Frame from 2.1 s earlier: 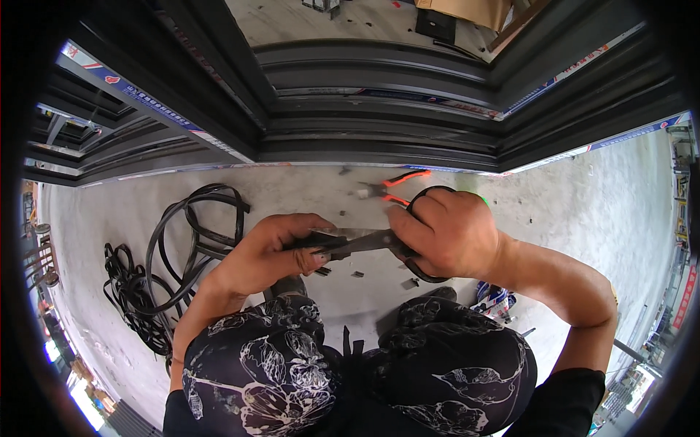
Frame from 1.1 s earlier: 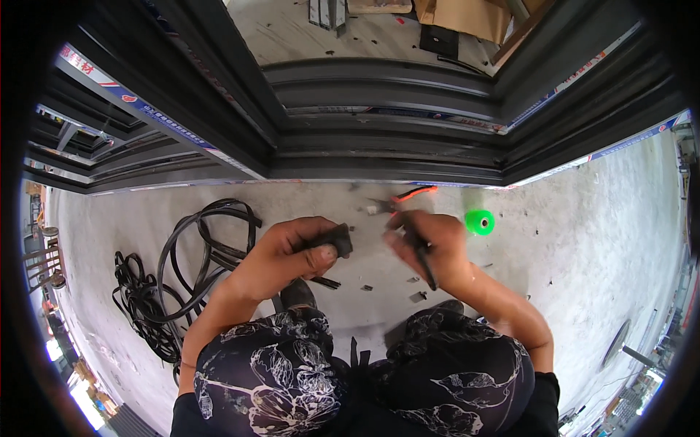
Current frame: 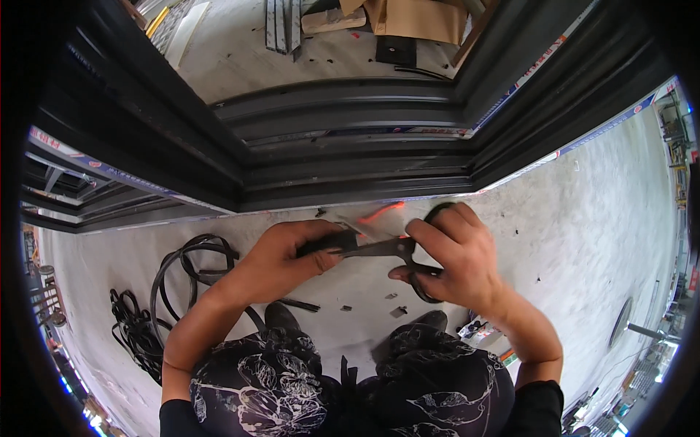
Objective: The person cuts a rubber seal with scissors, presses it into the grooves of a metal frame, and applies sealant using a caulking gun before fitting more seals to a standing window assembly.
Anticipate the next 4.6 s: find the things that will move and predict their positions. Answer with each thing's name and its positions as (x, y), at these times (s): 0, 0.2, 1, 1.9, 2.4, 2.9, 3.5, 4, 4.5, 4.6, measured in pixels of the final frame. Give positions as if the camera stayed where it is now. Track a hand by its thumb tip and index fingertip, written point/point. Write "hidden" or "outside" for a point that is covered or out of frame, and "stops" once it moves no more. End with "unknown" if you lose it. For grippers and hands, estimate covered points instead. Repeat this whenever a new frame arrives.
black-handled scissors: (400, 248) (376, 257) (347, 289) (376, 250) (386, 252) (401, 241) (390, 276) (360, 288) (351, 296) (349, 297)
black rubber seal strip: (328, 244) (318, 258) (309, 282) (263, 168) (221, 219) (267, 292) (255, 292) (303, 286) (304, 294) (304, 294)
left hand: (341, 258)/(344, 242) (332, 274)/(343, 251) (308, 304)/(324, 284) (250, 211)/(258, 171) (40, 206)/(45, 201) (228, 277)/(203, 262) (325, 296)/(323, 283) (325, 295)/(326, 282) (319, 303)/(324, 292) (315, 300)/(321, 291)
right hand: (402, 270)/(409, 229) (392, 277)/(389, 235) (364, 292)/(364, 259) (343, 261)/(356, 227) (370, 257)/(373, 246) (390, 239)/(390, 231) (379, 273)/(383, 258) (376, 290)/(368, 268) (364, 305)/(363, 281) (360, 305)/(363, 283)

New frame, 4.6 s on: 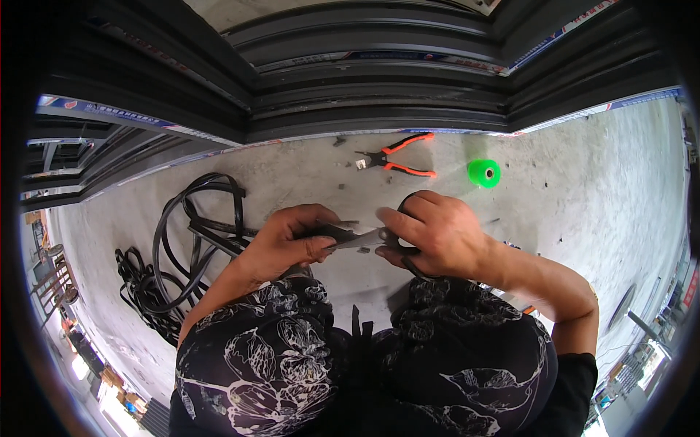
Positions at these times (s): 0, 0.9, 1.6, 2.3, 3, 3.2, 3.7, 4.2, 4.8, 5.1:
black-handled scissors: (382, 236) (370, 237) (515, 223) (505, 218) stops
black rubber seal strip: (319, 233) (326, 234) (288, 163) (450, 62) hidden hidden hidden hidden hidden hidden
left hand: (333, 241)/(340, 229) (324, 242)/(330, 225) (337, 88)/(327, 84) (470, 71)/(459, 63) unknown
right hand: (387, 248)/(391, 220) (372, 248)/(381, 222) (500, 231)/(514, 223) (422, 286)/(425, 302) unknown

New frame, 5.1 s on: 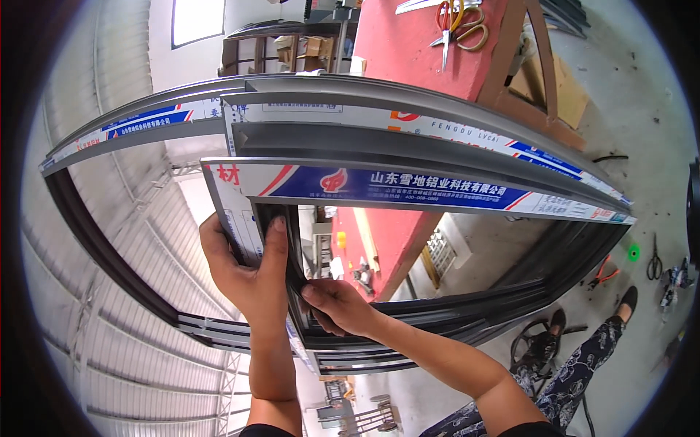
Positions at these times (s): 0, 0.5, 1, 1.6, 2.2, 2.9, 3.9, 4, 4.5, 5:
black rubber seal strip: (297, 279) (297, 265) (297, 258) (297, 259) (297, 241) (318, 281) (308, 266) (307, 267) (301, 260) (301, 188)
left hand: (277, 221)/(237, 211) (267, 212)/(226, 211) (266, 218)/(226, 219) (266, 218)/(227, 221) (270, 224)/(231, 224) (281, 219)/(238, 217) (289, 255)/(250, 232) (288, 253)/(250, 231) (285, 241)/(250, 220) (282, 204)/(244, 201)
right hand: (304, 287)/(306, 309) (302, 277)/(305, 298) (290, 283)/(296, 304) (295, 281)/(292, 296) (295, 274)/(291, 292) (313, 291)/(314, 279) (296, 278)/(314, 271) (295, 275)/(314, 271) (292, 268)/(301, 269) (299, 260)/(291, 256)

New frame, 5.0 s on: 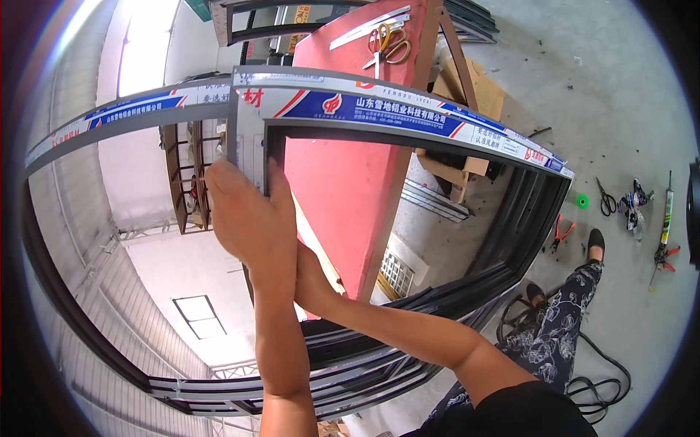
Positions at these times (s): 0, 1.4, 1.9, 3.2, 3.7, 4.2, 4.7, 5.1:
black rubber seal strip: (278, 158) (287, 187) (293, 314) (285, 308) (289, 324) (289, 324) (288, 317) (280, 256)
left hand: (267, 163)/(230, 163) (270, 188)/(236, 185) (270, 211)/(241, 208) (268, 228)/(229, 214) (270, 247)/(239, 245) (271, 257)/(243, 263) (271, 268)/(246, 270) (272, 267)/(245, 271)
right hand: (276, 243)/(265, 246) (291, 328)/(290, 303) (292, 323)/(289, 306) (301, 350)/(295, 320) (296, 352)/(291, 321) stops

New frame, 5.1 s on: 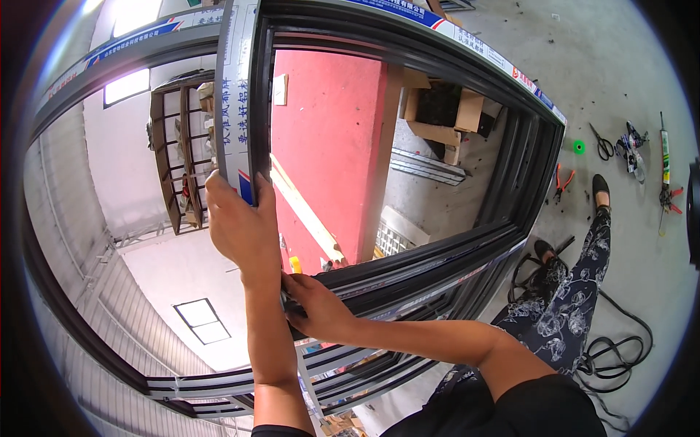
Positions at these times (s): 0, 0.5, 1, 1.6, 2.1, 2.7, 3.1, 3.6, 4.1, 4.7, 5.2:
black rubber seal strip: (266, 164) (273, 224) (282, 252) (283, 283) (270, 290) (301, 252) (296, 260) (310, 249) (301, 248) (299, 243) (295, 247)
left hand: (256, 178)/(225, 183) (274, 272)/(250, 263) (282, 338)/(269, 328) (288, 344)/(269, 332) (285, 344)/(265, 335) (288, 344)/(267, 337) (287, 345)/(265, 337) (285, 344)/(266, 336) (285, 344)/(266, 335) (290, 329)/(267, 331) (288, 330)/(270, 331)

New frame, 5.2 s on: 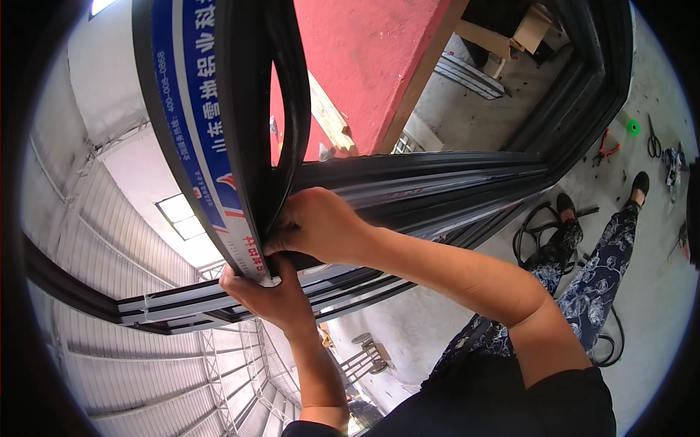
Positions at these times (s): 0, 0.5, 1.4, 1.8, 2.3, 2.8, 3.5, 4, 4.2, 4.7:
black rubber seal strip: (295, 115) (292, 107) (274, 100) (276, 99) (273, 79) (270, 79) (275, 78) (274, 62) (266, 58) (253, 37)
left hand: (269, 254)/(240, 257) (267, 252)/(242, 260) (263, 238)/(230, 257) (261, 237)/(221, 254) (262, 229)/(221, 252) (262, 224)/(222, 248) (253, 214)/(215, 246) (255, 203)/(209, 237) (248, 197)/(204, 236) (261, 179)/(199, 222)
right hand: (270, 251)/(270, 231) (271, 216)/(276, 192) (261, 218)/(264, 194) (263, 217)/(262, 190) (264, 193)/(270, 162) (260, 191)/(263, 164) (253, 202)/(269, 175) (269, 166)/(291, 140) (259, 165)/(276, 137) (257, 140)/(268, 107)

